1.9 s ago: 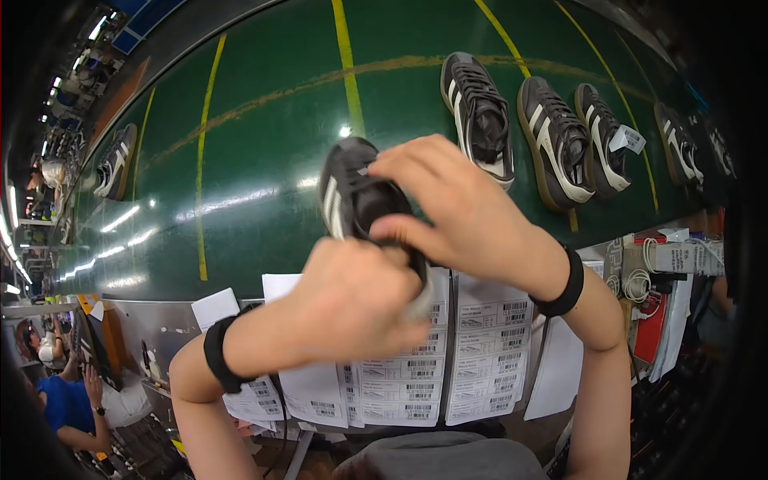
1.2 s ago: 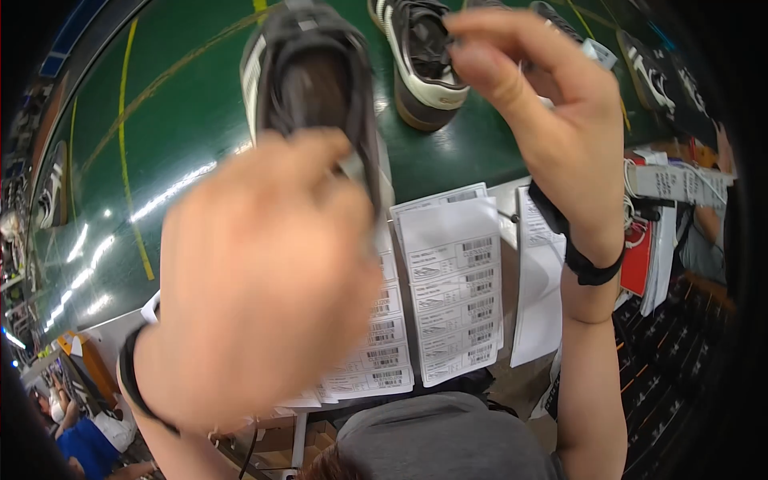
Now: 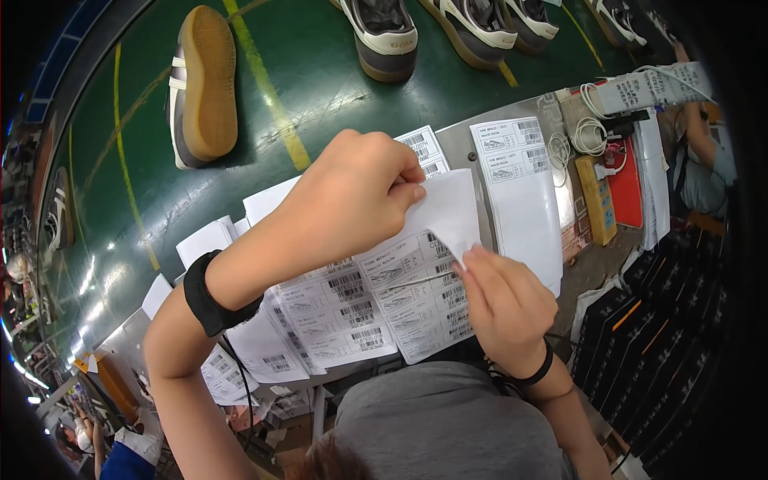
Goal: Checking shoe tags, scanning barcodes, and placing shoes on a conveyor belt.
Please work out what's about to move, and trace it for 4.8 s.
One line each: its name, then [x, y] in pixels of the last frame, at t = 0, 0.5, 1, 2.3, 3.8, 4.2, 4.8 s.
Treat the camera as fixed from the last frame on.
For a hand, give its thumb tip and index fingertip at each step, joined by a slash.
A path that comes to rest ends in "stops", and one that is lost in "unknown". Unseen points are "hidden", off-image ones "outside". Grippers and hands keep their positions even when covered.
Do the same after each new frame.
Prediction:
grey sneaker with white stripes: [202, 88] [202, 88] [284, 44] [376, 23] stops
barcode label: [420, 252] [483, 47] [407, 1] outside stops
stack of barcode label sheets: [422, 276] [426, 245] [426, 245] [425, 274] [447, 281] stops
stack of mostly blank label sheets: [521, 204] [521, 204] [521, 204] [521, 204] [544, 258] [513, 275] [495, 269]
left hand: [416, 191]/[410, 180] [318, 109]/[304, 74] [288, 70]/[266, 65] [412, 323]/[400, 293] [468, 234]/[489, 141] [439, 231]/[465, 213] [425, 241]/[446, 223]
right hand: [471, 266]/[480, 252] [483, 44]/[510, 27] outside [508, 275]/[510, 279] [563, 317]/[575, 308] [537, 359]/[539, 320] [492, 209]/[492, 202]

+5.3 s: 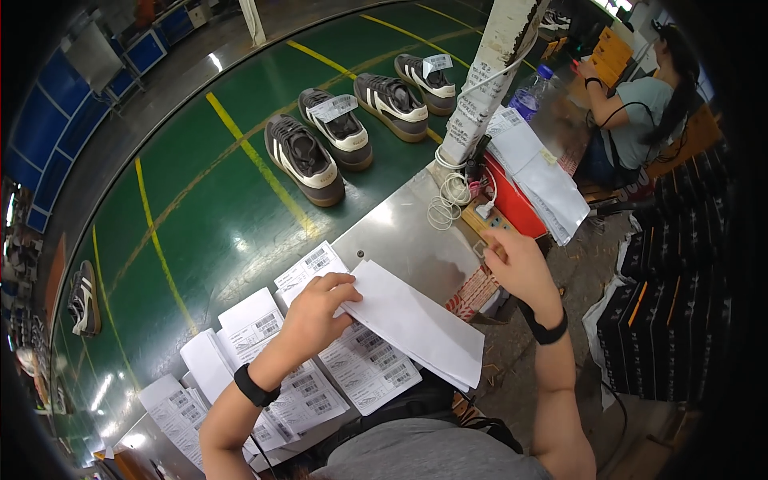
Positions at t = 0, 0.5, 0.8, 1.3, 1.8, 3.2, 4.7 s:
grey sneaker with white stripes: hidden hidden [89, 291] [89, 291] [89, 291] [89, 291] [167, 254]
stack of mostly blank label sheets: [416, 324] [435, 305] [437, 263] [404, 267] stops
stack of barcode label sheets: [175, 414] [175, 414] [175, 414] [185, 420] [198, 423] [212, 419] [212, 419]
left hand: [345, 317]/[357, 300] [384, 288]/[372, 250] [359, 356]/[358, 317] [235, 412]/[201, 394] [239, 414]/[191, 391] [145, 382]/[118, 366] [154, 227]/[151, 231]
right hand: [489, 256]/[485, 237] [474, 346]/[477, 319] [505, 282]/[491, 303] [498, 271]/[499, 285] [450, 274]/[451, 275] [412, 288]/[415, 283] [401, 308]/[398, 288]

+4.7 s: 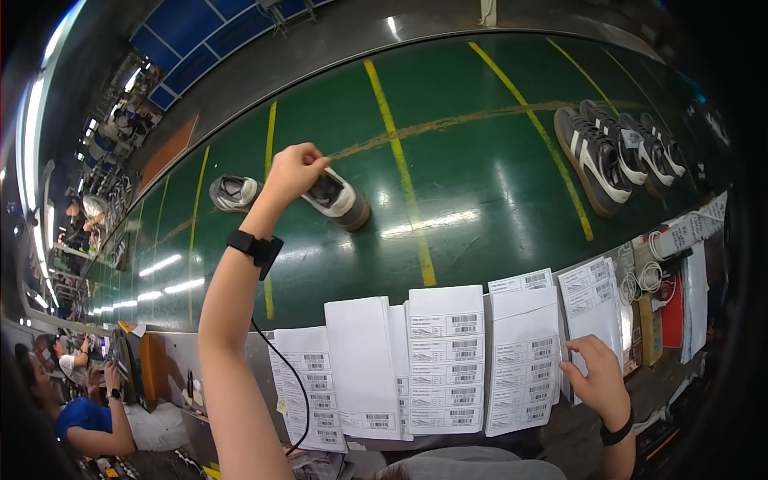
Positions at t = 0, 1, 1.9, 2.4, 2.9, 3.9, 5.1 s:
grey sneaker with white stripes: [335, 197] [341, 189] [419, 189] [459, 240] [491, 299] [478, 207] [486, 194]
grey sneaker with white stripes: [236, 193] [281, 201] [455, 190] stops
barcode label: [524, 350] [524, 350] [524, 350] [524, 350] [524, 350] [524, 350] [524, 369]
left hand: [328, 161]/[319, 163] [370, 228]/[341, 216] [444, 279]/[436, 256] [481, 285]/[458, 272] [513, 394]/[492, 369] [494, 333]/[504, 281] [470, 366]/[489, 327]
right hand: [566, 367]/[573, 348] [554, 391]/[560, 378] [430, 218]/[424, 196] [451, 208]/[458, 200] [492, 264]/[488, 255] [495, 194]/[493, 190] [535, 388]/[535, 383]

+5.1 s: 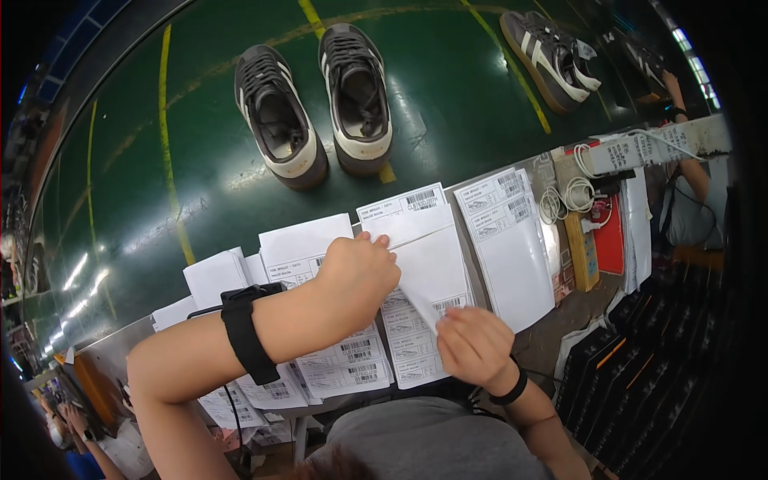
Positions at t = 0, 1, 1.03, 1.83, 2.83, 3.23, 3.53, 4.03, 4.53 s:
grey sneaker with white stripes: [356, 98] [406, 234] [410, 232] [442, 68] [442, 68] [442, 68] [442, 68] [442, 68] [455, 59]
grey sneaker with white stripes: [280, 116] [280, 116] [280, 116] [314, 100] [361, 145] [395, 84] stops
barcode label: [430, 310] [330, 121] [344, 118] outside [349, 4] [433, 109] [468, 46] [456, 45] [479, 43]
stack of barcode label sheets: [422, 282] hidden hidden [426, 302] stops
left hand: [366, 306]/[381, 257] [420, 369]/[413, 322] [420, 376]/[414, 330] [356, 176]/[329, 163] [385, 278]/[373, 237] [366, 315]/[384, 276] unknown
right hand: [449, 330]/[447, 325] [407, 167]/[378, 76] [409, 166]/[380, 77] [344, 101]/[343, 1] [396, 109]/[408, 11] [565, 74]/[523, 64] [478, 31]/[490, 35] [472, 56]/[480, 55] [448, 100]/[461, 95]

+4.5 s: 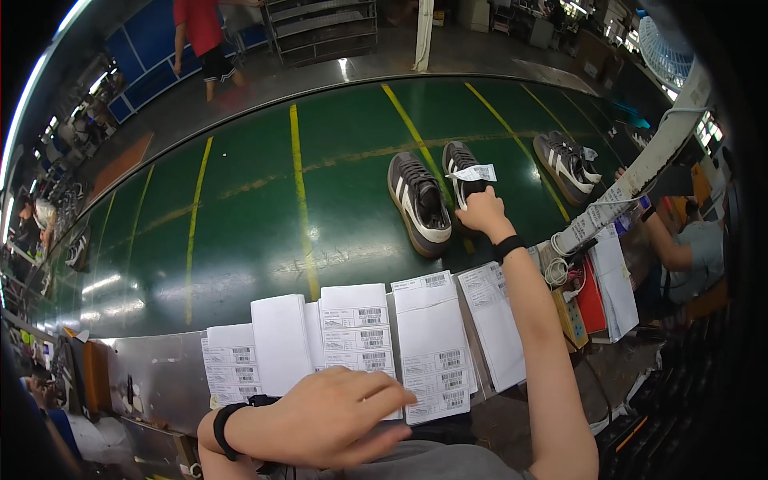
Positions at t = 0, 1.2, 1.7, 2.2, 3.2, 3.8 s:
grey sneaker with white stripes: [466, 182] [495, 186] stops
left hand: [400, 436]/[403, 401] [342, 421]/[344, 389] outside outside [287, 479]/[308, 466] [347, 394]/[336, 374]
right hand: [461, 214]/[471, 210] [444, 342]/[450, 319] [413, 369]/[423, 361] [402, 376]/[415, 371] [411, 384]/[415, 382] [422, 383]/[420, 369]

